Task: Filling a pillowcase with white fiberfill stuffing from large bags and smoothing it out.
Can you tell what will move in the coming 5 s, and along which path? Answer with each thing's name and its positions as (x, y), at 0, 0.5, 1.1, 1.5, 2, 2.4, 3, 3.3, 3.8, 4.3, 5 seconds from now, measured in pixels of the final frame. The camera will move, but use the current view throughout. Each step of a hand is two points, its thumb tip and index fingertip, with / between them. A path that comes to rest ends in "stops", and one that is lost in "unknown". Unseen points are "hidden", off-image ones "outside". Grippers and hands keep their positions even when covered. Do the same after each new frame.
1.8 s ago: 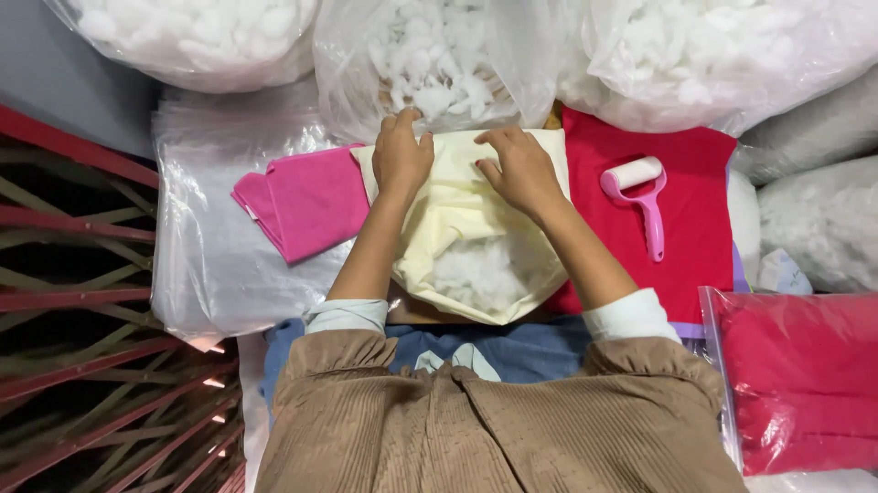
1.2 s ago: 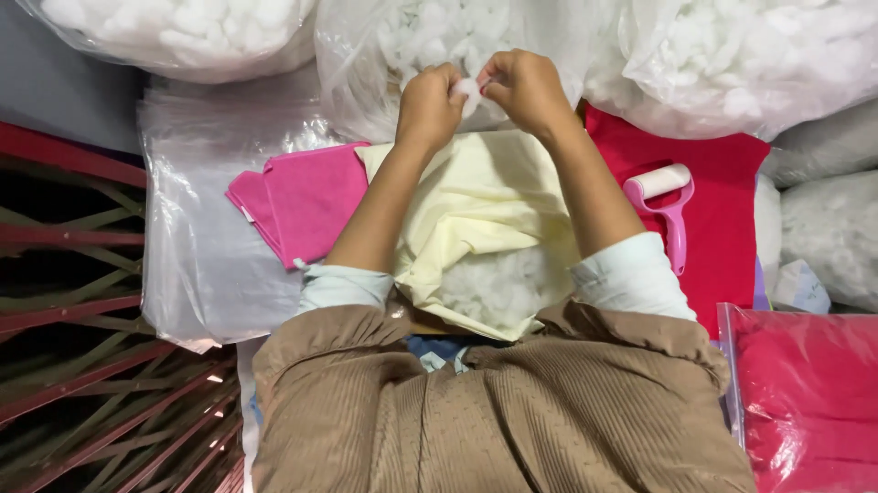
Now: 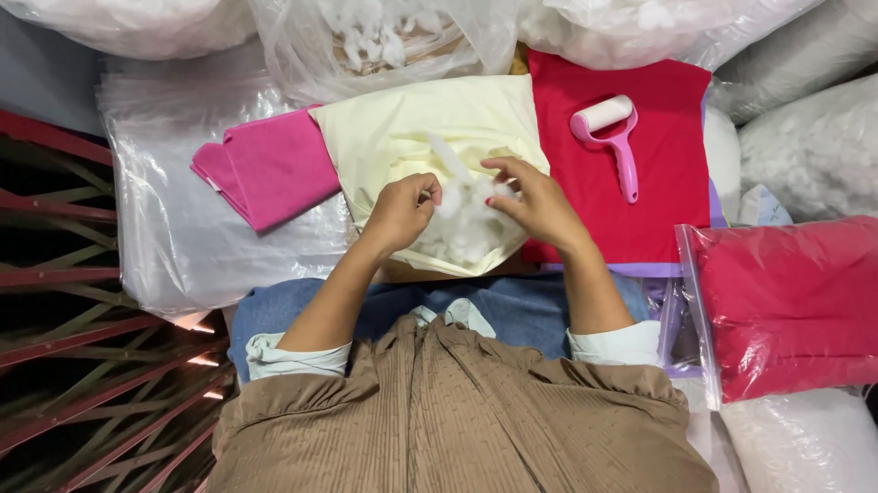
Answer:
clump of white fiberfill: (460, 189) (458, 195) (471, 206) (475, 196) hidden hidden hidden hidden hidden hidden hidden
left hand: (424, 207)/(434, 209) (409, 189)/(415, 190) (456, 211)/(463, 197) (438, 187)/(437, 180) (447, 209)/(446, 211) (482, 227)/(473, 182) (434, 206)/(432, 201) (450, 237)/(449, 215) (455, 231)/(447, 218) (414, 177)/(404, 161) (350, 27)/(357, 14)
right hand: (489, 204)/(483, 163) (509, 204)/(502, 191) (485, 205)/(480, 195) (514, 203)/(508, 184) (502, 202)/(495, 184) (496, 177)/(491, 156) (503, 201)/(499, 176) (477, 260)/(465, 235) (493, 232)/(487, 214) (484, 205)/(467, 182) (391, 35)/outside

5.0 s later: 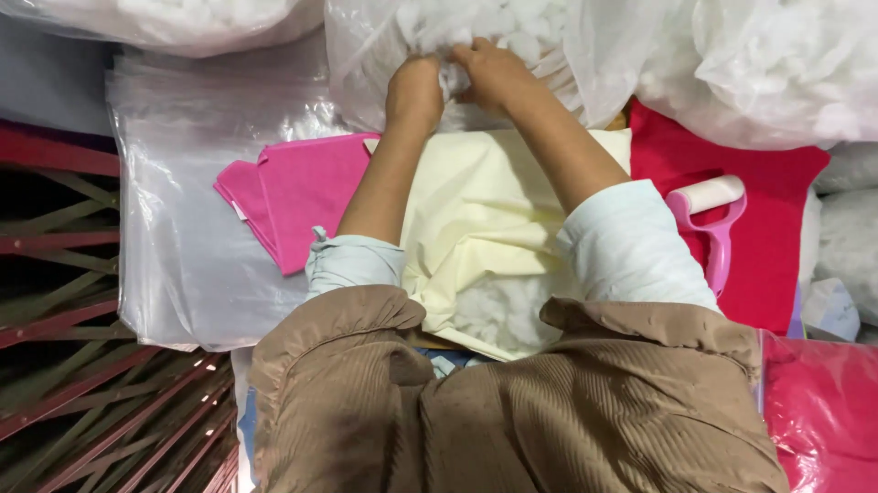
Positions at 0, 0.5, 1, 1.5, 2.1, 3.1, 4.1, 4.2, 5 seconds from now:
clump of white fiberfill: (450, 77) (497, 123) (504, 267) (486, 263) (512, 299) (536, 317) (527, 320) (530, 316) (526, 325)
left hand: (423, 86)/(433, 73) (472, 108)/(477, 107) (510, 275)/(472, 234) (485, 273)/(483, 259) (496, 306)/(500, 271) (483, 305)/(502, 310) (524, 340)/(537, 304) (515, 330)/(525, 309) (491, 346)/(494, 297)
right hand: (465, 100)/(453, 58) (538, 122)/(526, 114) (518, 312)/(512, 313) (564, 336)/(552, 332) (549, 317)/(547, 309) (583, 334)/(584, 319) (548, 317)/(551, 284) (550, 316)/(554, 287) (566, 327)/(570, 304)

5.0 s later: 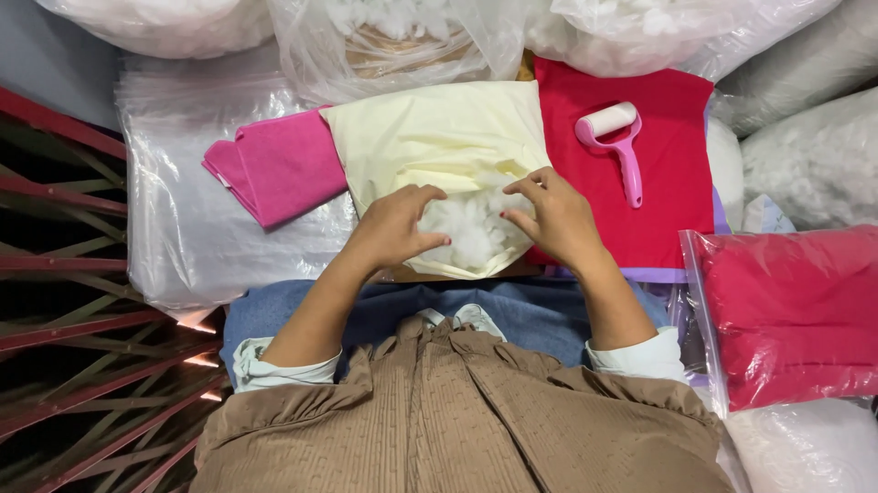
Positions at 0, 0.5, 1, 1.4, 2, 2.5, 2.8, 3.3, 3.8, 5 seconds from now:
clump of white fiberfill: (473, 219) (488, 191) (481, 190) (484, 198) hidden hidden hidden hidden hidden hidden
left hand: (444, 241)/(443, 199) (462, 233)/(476, 201) (485, 219)/(479, 169) (449, 209)/(454, 198) (438, 241)/(442, 231) (441, 252)/(446, 215) (422, 249)/(438, 229) (433, 264)/(423, 245) (435, 216)/(431, 229) (405, 237)/(383, 232)
right hand: (509, 216)/(510, 194) (506, 205)/(503, 178) (487, 211)/(492, 172) (526, 200)/(525, 192) (508, 229)/(493, 218) (503, 245)/(492, 217) (480, 252)/(454, 227) (508, 245)/(496, 217) (499, 235)/(490, 228) (548, 214)/(558, 173)

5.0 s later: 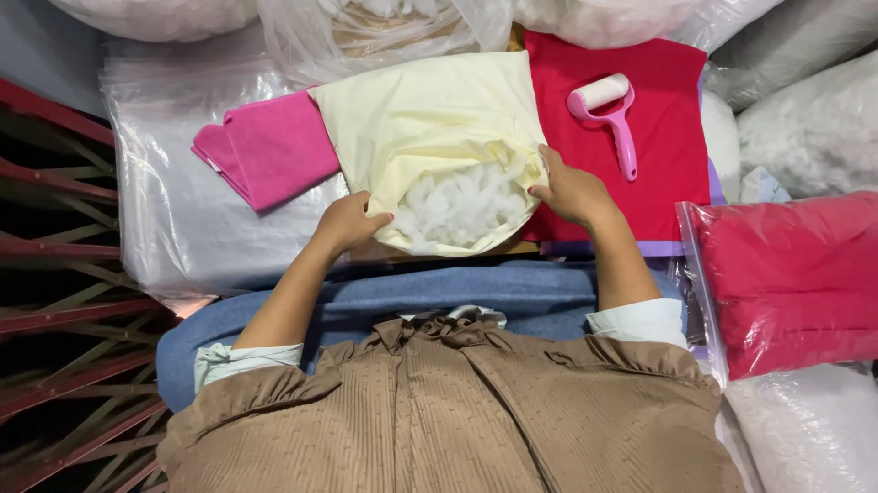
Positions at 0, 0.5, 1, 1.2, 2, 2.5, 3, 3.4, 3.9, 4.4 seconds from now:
cream pillowcase: (434, 148) (456, 132) (458, 128) (450, 99) (443, 135) (437, 118) (434, 135) (417, 154) stops
left hand: (391, 219)/(370, 215) (354, 148)/(344, 145) (307, 100)/(315, 95) (223, 80)/(248, 72) (322, 154)/(320, 133) (344, 205)/(357, 202) (362, 242)/(362, 231) (447, 182)/(443, 154) (414, 157)/(400, 145) (400, 127)/(371, 100)
right hand: (535, 192)/(545, 150) (587, 121)/(598, 111) (598, 122)/(589, 104) (626, 79)/(633, 70) (569, 149)/(566, 117) (570, 158)/(550, 139) (537, 220)/(530, 206) (452, 166)/(445, 139) (459, 163)/(471, 136) (453, 113)/(470, 86)

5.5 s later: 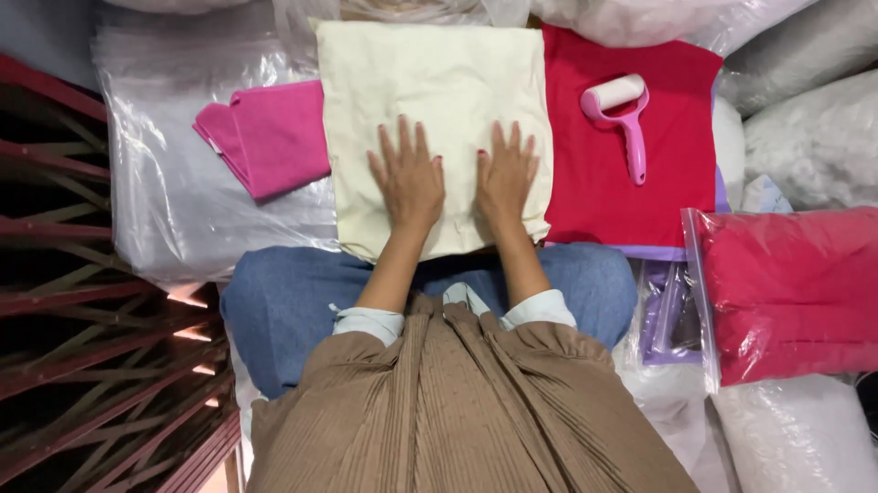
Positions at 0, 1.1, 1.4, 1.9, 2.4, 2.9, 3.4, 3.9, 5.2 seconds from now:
cream pillowcase: (436, 137) (436, 137) (436, 137) (436, 137) (436, 137) (449, 112) (478, 78) (529, 20) (437, 104)
left hand: (440, 160)/(420, 126) (444, 115)/(433, 84) (390, 89)/(363, 60) (402, 84)/(367, 56) (424, 157)/(405, 135) (394, 197)/(384, 186) unknown
right hand: (479, 153)/(495, 124) (450, 106)/(458, 77) (477, 74)/(493, 47) (490, 79)/(511, 50) (520, 160)/(529, 136) (567, 121)/(568, 118) unknown

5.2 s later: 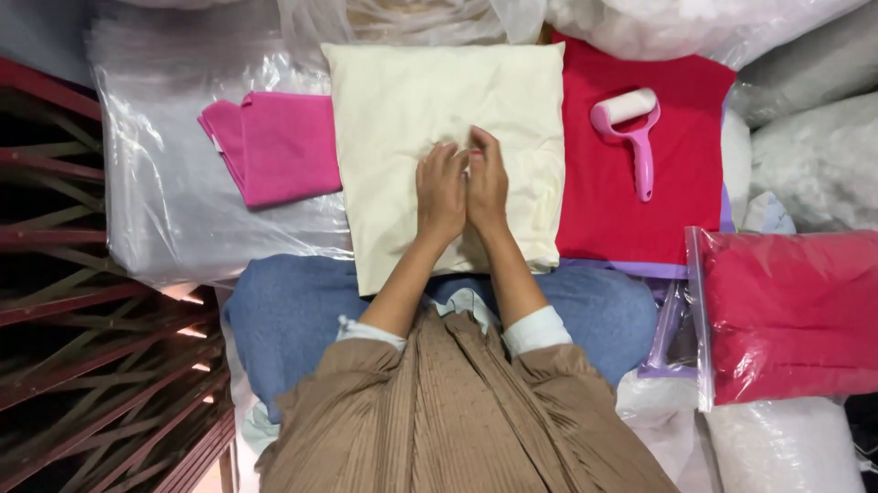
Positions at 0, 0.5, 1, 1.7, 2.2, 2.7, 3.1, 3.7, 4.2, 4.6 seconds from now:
left hand: (447, 173)/(448, 151) (441, 141)/(437, 125) (433, 98)/(421, 72) (408, 139)/(405, 121) (401, 175)/(417, 163) (408, 146)/(411, 130) (452, 125)/(449, 97) (409, 87)/(383, 60) (429, 146)/(422, 127) (462, 190)/(451, 171)
right hand: (479, 154)/(477, 132) (455, 128)/(452, 113) (453, 83)/(453, 62) (476, 143)/(490, 117) (461, 196)/(473, 174) (466, 155)/(474, 133) (465, 120)/(473, 91) (471, 77)/(484, 50) (488, 139)/(504, 115) (503, 194)/(520, 170)

